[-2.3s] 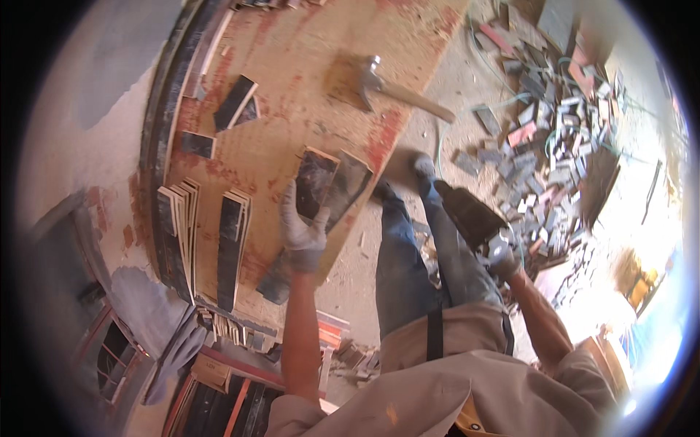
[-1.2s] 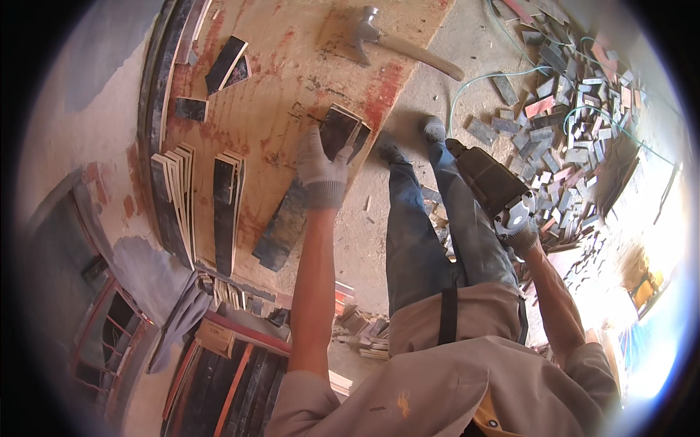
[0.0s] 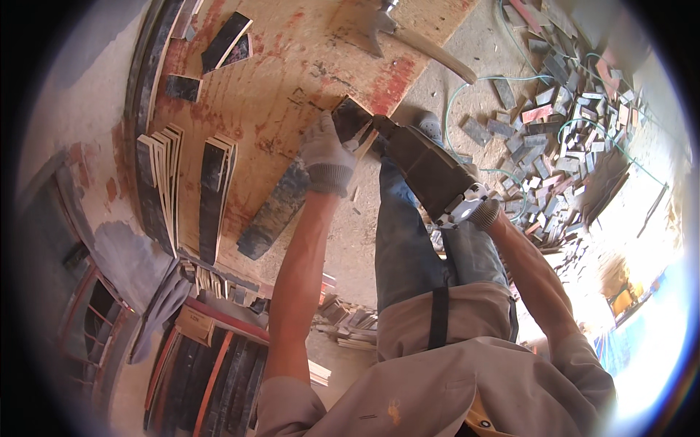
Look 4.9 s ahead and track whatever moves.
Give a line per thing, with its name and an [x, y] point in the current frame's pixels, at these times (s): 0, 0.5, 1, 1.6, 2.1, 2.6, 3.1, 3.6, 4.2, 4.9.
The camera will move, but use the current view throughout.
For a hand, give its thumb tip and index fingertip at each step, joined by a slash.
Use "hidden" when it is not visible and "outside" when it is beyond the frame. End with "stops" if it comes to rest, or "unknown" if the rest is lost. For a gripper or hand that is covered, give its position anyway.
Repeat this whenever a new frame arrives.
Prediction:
black nail gun: [432, 173] [419, 170] [420, 174] [396, 184] [467, 168] [482, 177] [489, 195] [477, 195] [469, 195] [474, 199]
short black plywood block: [348, 119] [350, 121] [345, 123] [344, 128] [303, 150] [216, 167] [212, 169] [206, 172] stops
short black plywood block: [183, 88] [183, 88] [183, 88] [183, 88] [183, 88] [183, 88] [186, 83] [327, 129] [348, 130] [352, 132]
long black plywood strip: [290, 194] [290, 194] [290, 194] [290, 194] [264, 217] [204, 221] [205, 212] stops
left hand: [352, 140]/[324, 111] [357, 136]/[325, 110] [357, 143]/[319, 115] [347, 161]/[312, 132] [314, 181]/[278, 156] [233, 187]/[201, 172] [205, 73]/[180, 100] [322, 154]/[301, 126] [356, 151]/[323, 126] [345, 154]/[324, 115]
right hand: [431, 201]/[427, 169] [420, 187]/[417, 151] [425, 199]/[419, 164] [405, 201]/[398, 166] [477, 210]/[475, 188] [489, 226]/[487, 209] [486, 250]/[488, 232] [487, 244]/[490, 238] [474, 235]/[476, 225] [471, 237]/[474, 224]

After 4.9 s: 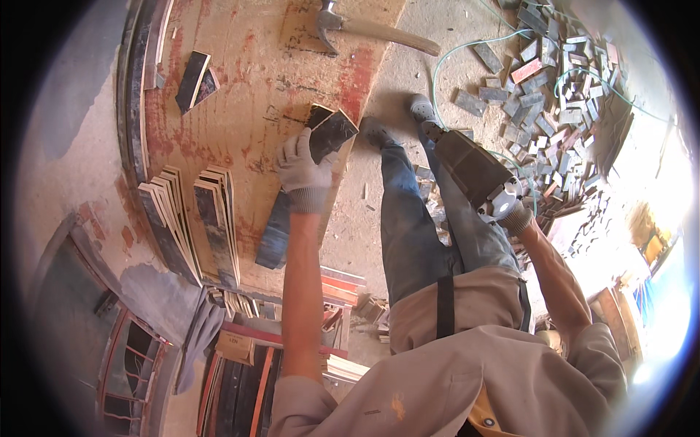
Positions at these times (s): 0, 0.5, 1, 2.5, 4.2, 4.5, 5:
black nail gun: [476, 173] [469, 172] [455, 168] [413, 160] [476, 146] [480, 153] [473, 170]
short black plywood block: [331, 134] [326, 132] [327, 132] [330, 131] [218, 214] [212, 205] [208, 209]
long black plywood strip: [284, 208] [284, 208] [284, 208] [284, 208] [211, 266] [211, 257] [212, 244]
left hand: [333, 156]/[302, 124] [340, 150]/[299, 133] [340, 147]/[301, 131] [341, 147]/[303, 128] [248, 225]/[208, 216] [233, 222]/[197, 212] [213, 85]/[176, 81]
right hand: [480, 213]/[481, 199] [471, 205]/[467, 189] [471, 188]/[456, 179] [422, 175]/[410, 143] [499, 186]/[493, 176] [501, 192]/[493, 186] [485, 216]/[481, 203]

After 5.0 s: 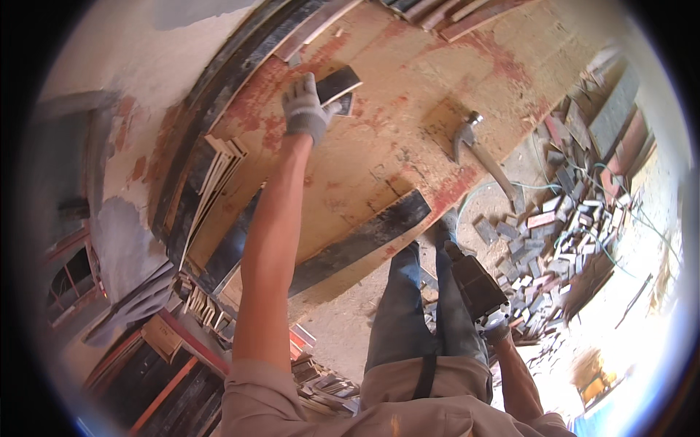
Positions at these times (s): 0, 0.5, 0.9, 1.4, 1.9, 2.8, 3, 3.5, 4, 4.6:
black nail gun: [478, 287] [483, 285] [478, 275] [469, 268] [456, 258] [432, 271] [429, 272] [451, 250] [422, 111] [410, 122]
short black plywood block: [335, 86] [406, 213] [407, 210] [407, 209] [407, 209] [404, 214] [404, 214] [398, 223] [278, 238] [298, 177]
long black plywood strip: [355, 246] [355, 246] [355, 246] [355, 246] [355, 246] [355, 246] [355, 246] [332, 263] [245, 292] [246, 239]
stack of black plywood strips: [241, 240] [241, 240] [241, 240] [241, 240] [241, 240] [241, 240] [241, 240] [241, 240] [241, 240] [256, 239]
left hand: [334, 105]/[309, 74] [402, 229]/[382, 198] [401, 227]/[383, 199] [399, 227]/[382, 199] [398, 224]/[381, 199] [389, 240]/[374, 215] [389, 239]/[375, 216] [389, 251]/[362, 221] [278, 268]/[249, 248] [221, 265]/[205, 274]
right hand: [473, 326]/[474, 316] [474, 320]/[474, 311] [470, 304]/[469, 293] [460, 289]/[462, 267] [449, 268]/[450, 243] [436, 281]/[432, 254] [436, 278]/[431, 252] [458, 271]/[466, 234] [433, 128]/[444, 96] [308, 131]/[333, 135]

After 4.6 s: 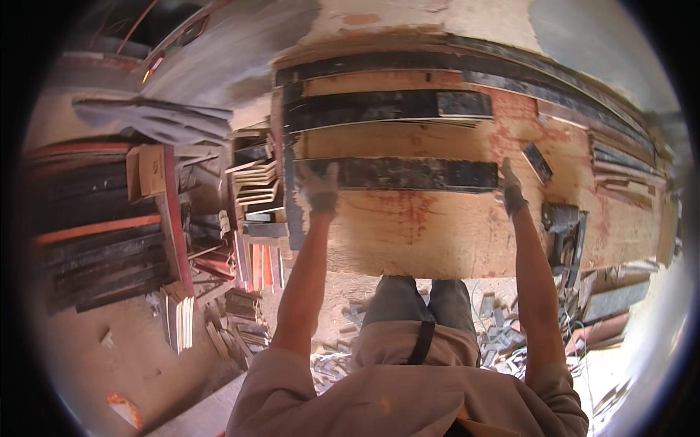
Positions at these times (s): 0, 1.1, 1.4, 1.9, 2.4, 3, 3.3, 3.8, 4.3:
short black plywood block: [474, 175] [491, 205] [491, 205] [491, 205] [491, 205] [505, 204] [503, 213] [503, 217] [490, 212]
long black plywood strip: [396, 174] [405, 194] [405, 194] [405, 194] [405, 194] [424, 216] [426, 235] [420, 220] [412, 223]
stack of black plywood strips: [388, 107] [393, 115] [409, 138] [407, 155] [407, 155] [410, 171] [410, 197] [403, 178] [392, 178]
stack of black plywood strips: [396, 180] [406, 194] [406, 194] [406, 194] [406, 194] [426, 217] [427, 236] [422, 222] [415, 225]
left hand: [336, 168]/[305, 160] [295, 115]/[283, 117] [320, 140]/[308, 138] [315, 171]/[308, 170] [325, 151]/[312, 150] [330, 199]/[323, 195] [328, 231]/[322, 229] [320, 190]/[312, 186] [325, 194]/[314, 190]
right hand: [505, 158]/[498, 170] [498, 103]/[483, 112] [513, 131]/[502, 134] [511, 162]/[520, 150] [523, 159]/[502, 162] [520, 148]/[506, 155] [510, 156]/[500, 164] [504, 164]/[503, 169] [403, 151]/[399, 131]

